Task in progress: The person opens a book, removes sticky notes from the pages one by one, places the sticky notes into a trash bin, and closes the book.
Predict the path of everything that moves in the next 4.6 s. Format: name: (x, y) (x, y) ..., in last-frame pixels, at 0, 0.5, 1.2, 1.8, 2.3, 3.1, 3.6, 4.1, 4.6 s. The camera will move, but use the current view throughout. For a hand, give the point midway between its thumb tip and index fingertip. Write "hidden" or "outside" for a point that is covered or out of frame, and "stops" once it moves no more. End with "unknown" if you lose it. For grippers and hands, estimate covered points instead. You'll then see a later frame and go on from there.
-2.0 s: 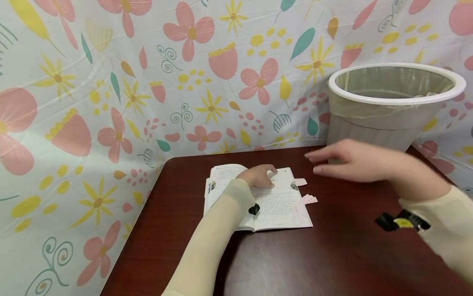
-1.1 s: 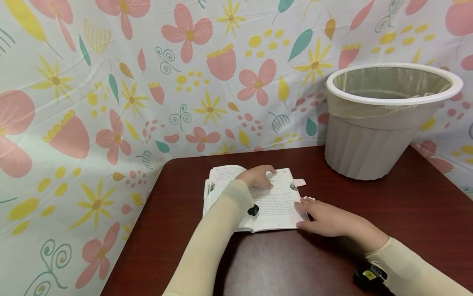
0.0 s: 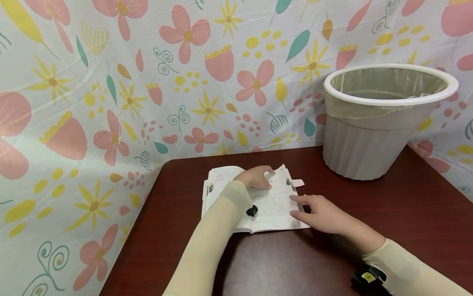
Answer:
left hand: (281, 181) (281, 181) (282, 181) (281, 181) (281, 181) (272, 165) (264, 181) (252, 197) (245, 199)
right hand: (297, 205) (295, 209) (292, 217) (295, 213) stops

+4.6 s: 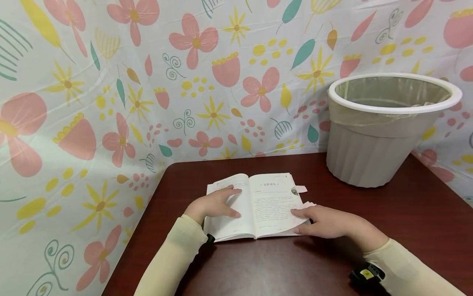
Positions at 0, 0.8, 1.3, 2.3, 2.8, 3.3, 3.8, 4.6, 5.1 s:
left hand: (249, 203) (252, 203) (248, 198) (246, 194) (246, 193) (245, 192) (243, 190) (225, 189) (226, 188)
right hand: (300, 221) (305, 216) (307, 211) (305, 203) (290, 182) (274, 184) (265, 197) (258, 223) (256, 231)

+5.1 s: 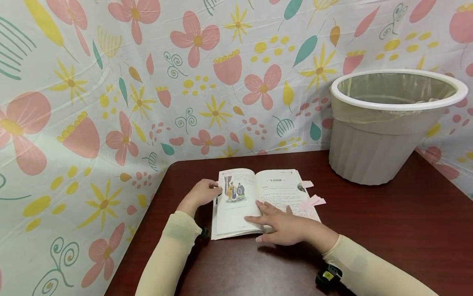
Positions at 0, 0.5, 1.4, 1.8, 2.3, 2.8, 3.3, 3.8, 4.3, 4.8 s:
left hand: (228, 187) (233, 191) (253, 202) (254, 203) (256, 203) (261, 199) (278, 186) (290, 184) (293, 193) (294, 193)
right hand: (259, 229) (259, 236) (269, 222) (281, 212) (293, 215) (299, 216) (299, 217) (300, 218) (302, 218) (315, 201)

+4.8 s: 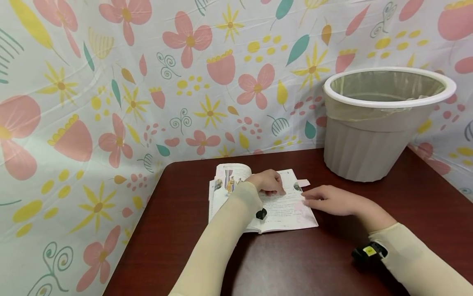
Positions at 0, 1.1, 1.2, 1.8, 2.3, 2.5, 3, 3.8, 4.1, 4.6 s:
pink sticky note: hidden (304, 201) (304, 200) (302, 202) (301, 205) (300, 207) (298, 211) (298, 213) (306, 209) (333, 178)
right hand: (310, 199) (315, 191) (315, 192) (311, 199) (308, 203) (308, 204) (306, 208) (305, 209) (310, 202) (333, 169)

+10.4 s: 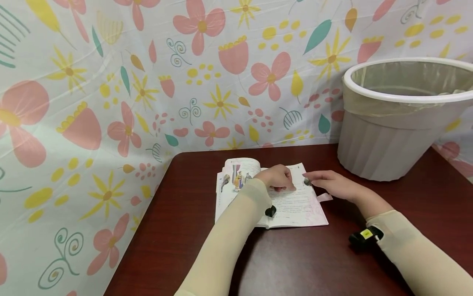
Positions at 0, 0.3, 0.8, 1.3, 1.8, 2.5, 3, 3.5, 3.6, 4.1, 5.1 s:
left hand: (300, 188) (300, 188) (300, 188) (300, 187) (301, 187) (293, 173) (276, 177) (257, 193) (255, 195) stops
right hand: (315, 179) (315, 177) (308, 182) (301, 188) (301, 191) (302, 190) (302, 190) (302, 191) (302, 191) (303, 191) (308, 184)

